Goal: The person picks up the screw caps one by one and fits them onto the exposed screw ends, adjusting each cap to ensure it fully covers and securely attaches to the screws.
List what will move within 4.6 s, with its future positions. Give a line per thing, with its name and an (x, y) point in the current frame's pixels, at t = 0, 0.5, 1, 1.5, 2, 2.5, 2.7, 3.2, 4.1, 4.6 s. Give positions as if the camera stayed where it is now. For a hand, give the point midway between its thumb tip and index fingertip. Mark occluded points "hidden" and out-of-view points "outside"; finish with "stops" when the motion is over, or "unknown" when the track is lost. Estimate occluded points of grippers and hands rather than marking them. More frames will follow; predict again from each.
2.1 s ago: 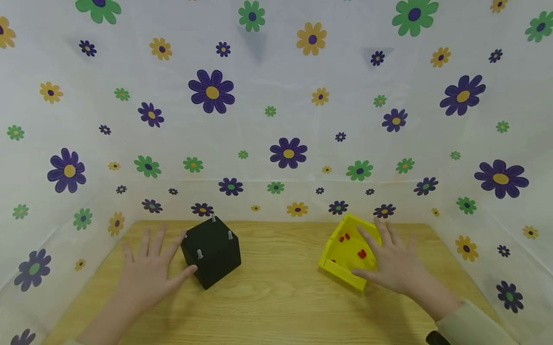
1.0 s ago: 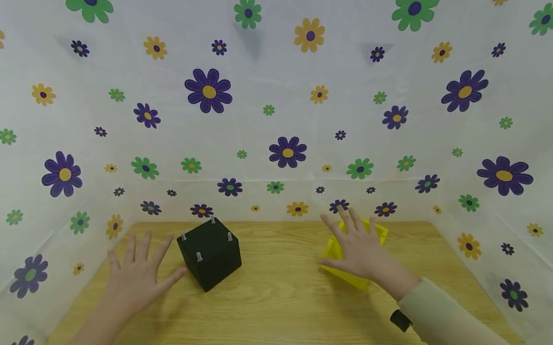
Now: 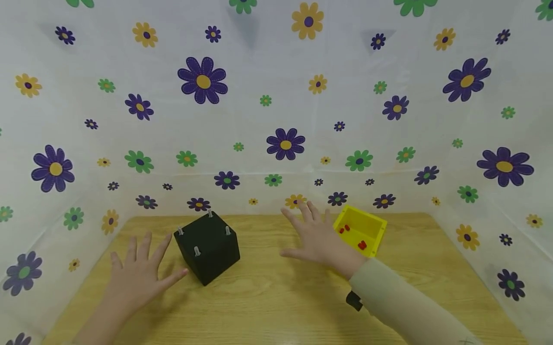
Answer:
right hand: (272, 226) (258, 225) (246, 227) (238, 229) (232, 233) (227, 235) stops

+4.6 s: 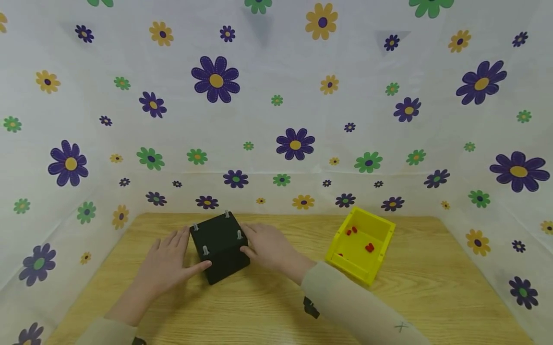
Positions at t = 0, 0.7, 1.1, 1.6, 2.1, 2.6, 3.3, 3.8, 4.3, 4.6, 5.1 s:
black box with four protruding screws: (220, 247) (230, 249) (234, 250) (241, 251) (251, 253) (258, 256) (263, 258) (264, 259) (265, 261) (267, 266) (267, 266)
left hand: (197, 241) (205, 240) (209, 241) (217, 242) (226, 243) (234, 244) (240, 244) unknown
right hand: (235, 232) (243, 233) (248, 235) (255, 238) (263, 241) (271, 246) (277, 250) (279, 253) (281, 251) (284, 248) (294, 237)

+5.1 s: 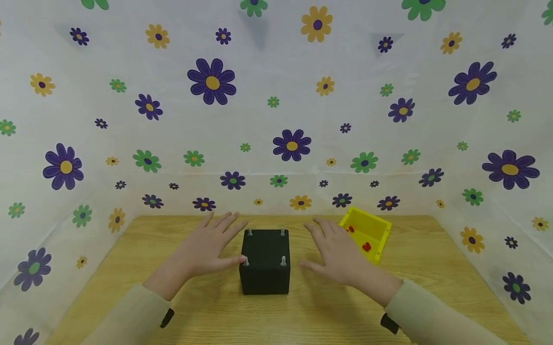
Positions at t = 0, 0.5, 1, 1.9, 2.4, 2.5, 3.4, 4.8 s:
left hand: (241, 234) (253, 228) (271, 228) (298, 236) (314, 237) (317, 237) (333, 241) (330, 245)
right hand: (291, 238) (305, 231) (320, 227) (341, 229) (353, 232) (355, 232) (369, 238) (366, 241)

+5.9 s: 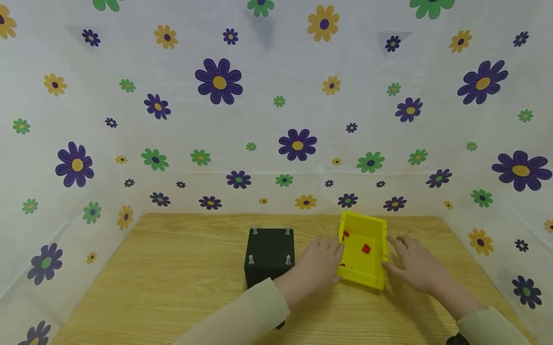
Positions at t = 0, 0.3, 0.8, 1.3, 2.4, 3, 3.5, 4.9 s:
yellow plastic bin: (362, 251) (362, 252) (363, 255) (364, 258) stops
left hand: (331, 257) (330, 261) (332, 266) (333, 272) (334, 281) (333, 276) (322, 257) (272, 219)
right hand: (368, 244) (368, 246) (370, 248) (370, 251) (371, 256) stops

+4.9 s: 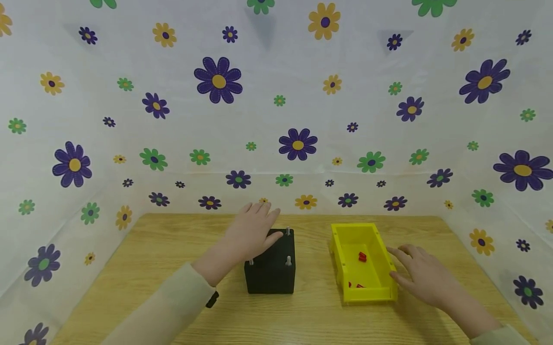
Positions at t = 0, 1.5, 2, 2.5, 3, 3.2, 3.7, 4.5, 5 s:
left hand: (272, 219) (245, 230) stops

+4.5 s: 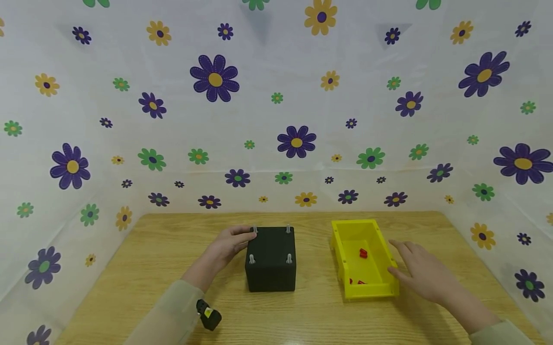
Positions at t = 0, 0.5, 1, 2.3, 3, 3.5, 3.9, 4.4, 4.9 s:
right hand: (372, 250) (371, 244) (367, 239) (344, 235) (341, 240) (338, 243) (334, 241) (327, 236) (327, 240)

